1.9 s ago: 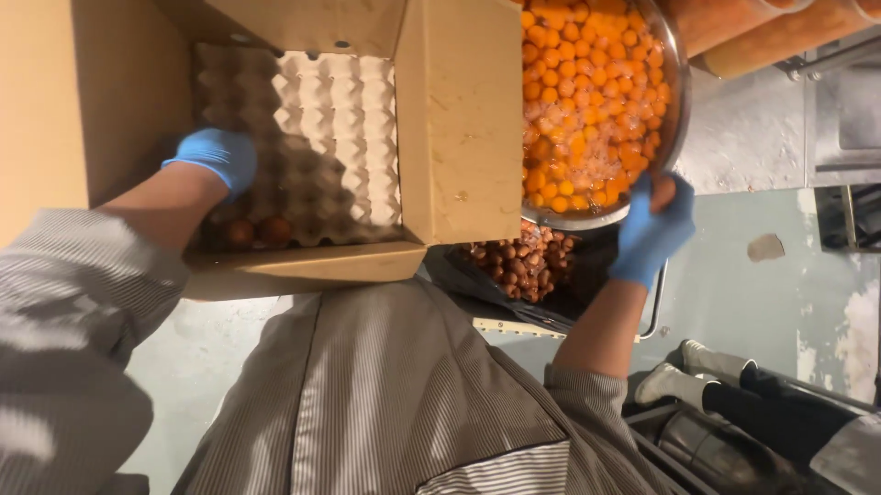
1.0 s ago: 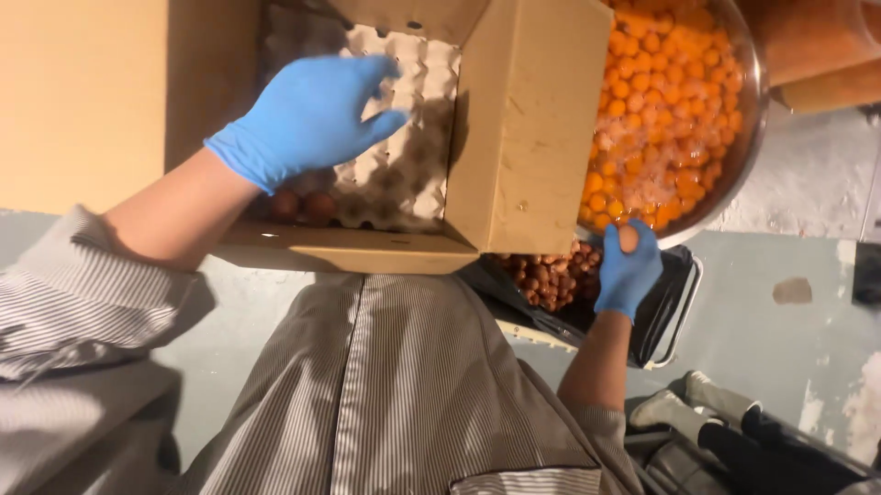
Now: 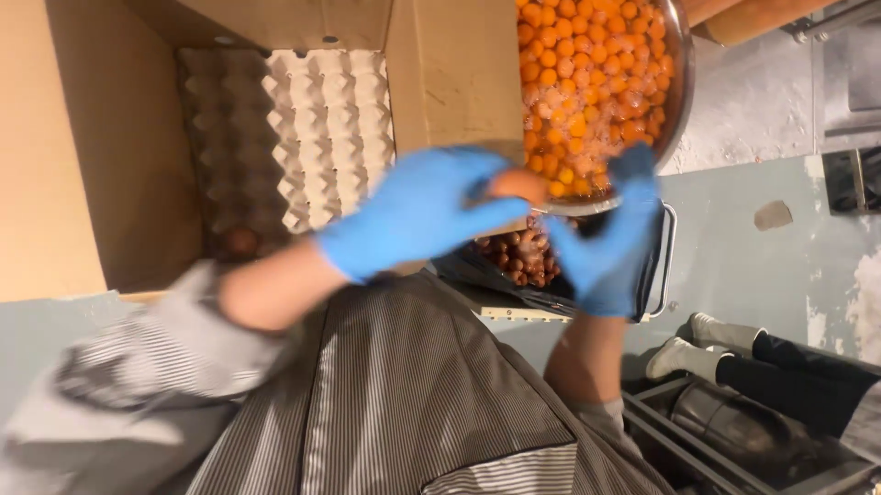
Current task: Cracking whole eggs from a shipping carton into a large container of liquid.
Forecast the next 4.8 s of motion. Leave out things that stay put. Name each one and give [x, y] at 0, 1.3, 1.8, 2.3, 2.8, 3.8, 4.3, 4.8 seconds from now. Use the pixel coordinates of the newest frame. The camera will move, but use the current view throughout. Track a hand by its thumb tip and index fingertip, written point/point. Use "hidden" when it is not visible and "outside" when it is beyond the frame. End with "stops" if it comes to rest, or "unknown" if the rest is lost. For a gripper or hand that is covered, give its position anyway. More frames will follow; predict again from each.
empty pulp egg tray: [292, 144] [292, 144] [292, 144] [306, 143] [312, 142] [384, 131] [639, 211] [789, 150]
brown egg: [516, 187] [643, 229] hidden hidden hidden hidden hidden hidden
brown egg: [240, 243] [291, 157] [574, 168] [579, 194] [596, 154] hidden hidden hidden
left hand: [513, 212]/[503, 193] [297, 191]/[310, 142] [460, 164]/[455, 98] [325, 245]/[361, 188] [330, 233]/[368, 181] [175, 265]/[321, 95] [659, 154]/outside unknown
right hand: [557, 208]/[607, 173] [621, 210]/[663, 201] [547, 166]/[573, 148] [562, 190]/[585, 179] [576, 147]/[605, 144] [622, 215]/[674, 175] [783, 266]/[823, 249] [850, 269]/[858, 268]

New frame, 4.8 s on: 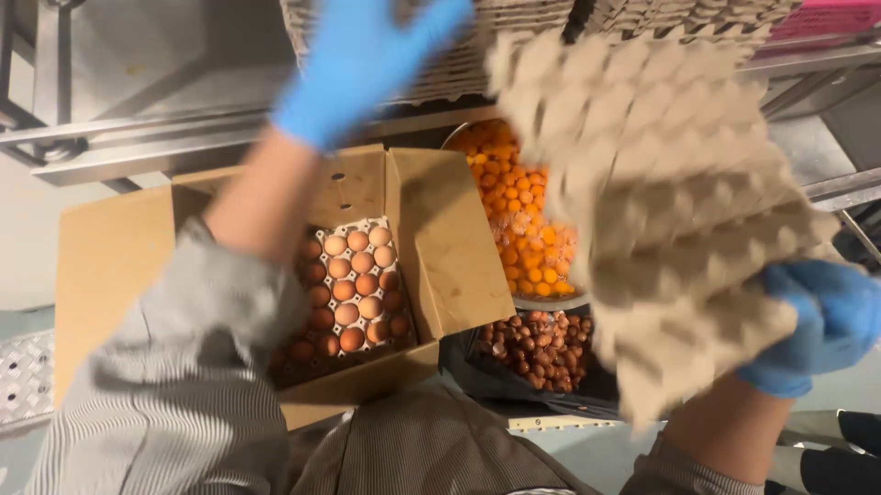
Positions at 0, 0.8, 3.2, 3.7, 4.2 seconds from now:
empty pulp egg tray: [661, 206] [620, 179] hidden outside hidden
right hand: [774, 285]/[778, 283] [613, 301]/[650, 269] unknown

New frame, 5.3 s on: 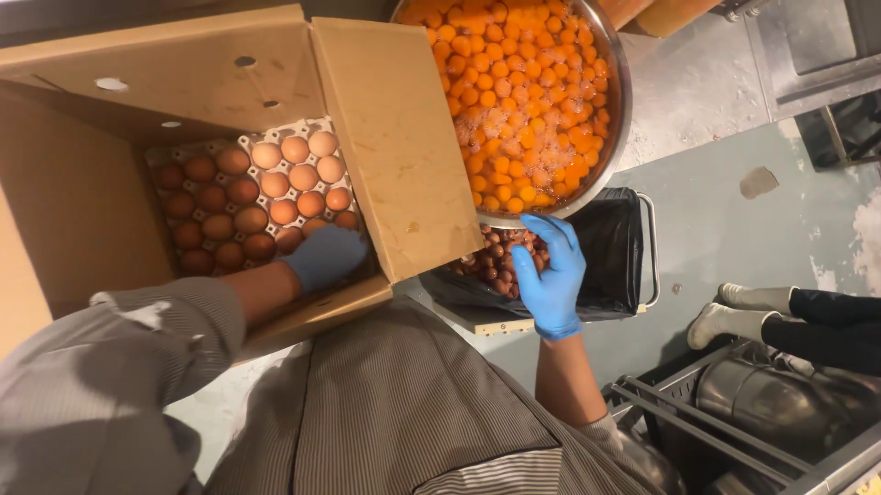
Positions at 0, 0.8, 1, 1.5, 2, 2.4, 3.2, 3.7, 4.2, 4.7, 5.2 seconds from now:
brown egg: hidden [524, 197] [551, 205] [558, 137] hidden hidden hidden hidden hidden hidden hidden
brown egg: [346, 220] [346, 220] [346, 220] [380, 207] [448, 183] [560, 206] [641, 191] hidden hidden hidden hidden
brown egg: [337, 198] [337, 198] [337, 198] [337, 198] [337, 198] [337, 198] [331, 169] [523, 198] [570, 184] [609, 155] hidden
brown egg: [330, 169] [330, 169] [330, 169] [330, 169] [330, 169] [330, 169] [330, 169] [330, 169] [348, 174] [326, 167] [325, 150]
left hand: [354, 251]/[350, 251] [436, 207]/[428, 157] [342, 156]/[333, 138] [353, 220]/[353, 207] [450, 210]/[439, 154] [366, 118]/[345, 87] [334, 183]/[327, 167] [497, 212]/[495, 172] [348, 175]/[341, 160] [331, 166]/[321, 151] [320, 165]/[314, 149]
right hand: [516, 247]/[527, 220] [497, 201]/[524, 172] [539, 201]/[559, 185] [545, 133]/[568, 124] [537, 214]/[596, 167] [546, 197]/[566, 181] [613, 188]/[646, 174] [506, 188]/[531, 161] [552, 176]/[574, 166] [588, 147]/[613, 141] [591, 232]/[637, 206]

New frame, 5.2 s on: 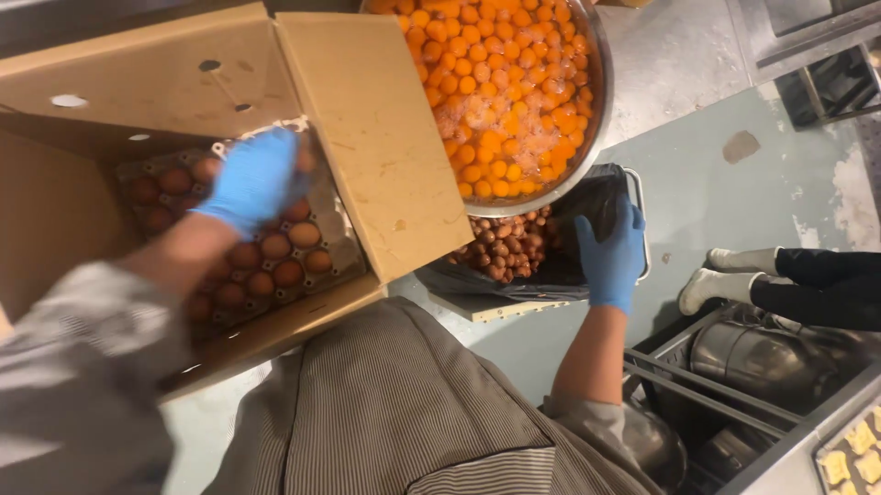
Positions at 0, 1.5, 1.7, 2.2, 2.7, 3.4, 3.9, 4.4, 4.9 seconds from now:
brown egg: [304, 157] [578, 212] hidden hidden hidden hidden hidden hidden hidden
brown egg: hidden [286, 137] [375, 149] [536, 196] [562, 143] hidden hidden hidden hidden
brown egg: [318, 261] [318, 261] [318, 261] [318, 261] [406, 228] [514, 186] [554, 157] [592, 213] hidden
brown egg: [304, 234] [304, 234] [304, 234] [304, 234] [304, 234] [304, 234] [314, 237] [307, 167] [535, 188]
left hand: [301, 173]/[293, 156] [301, 160]/[287, 127] [385, 185]/[365, 133] [320, 211]/[314, 191] [329, 262]/[334, 257] [455, 215]/[445, 164] [313, 251]/[301, 232] [325, 195]/[298, 157] [398, 167]/[381, 126]
right hand: [578, 224]/[622, 194] [574, 198]/[605, 177] [504, 208]/[555, 157] [515, 195]/[536, 177] [536, 142]/[558, 130] [493, 190]/[513, 163] [536, 152]/[557, 141] [568, 194]/[607, 171] [515, 187]/[534, 165]

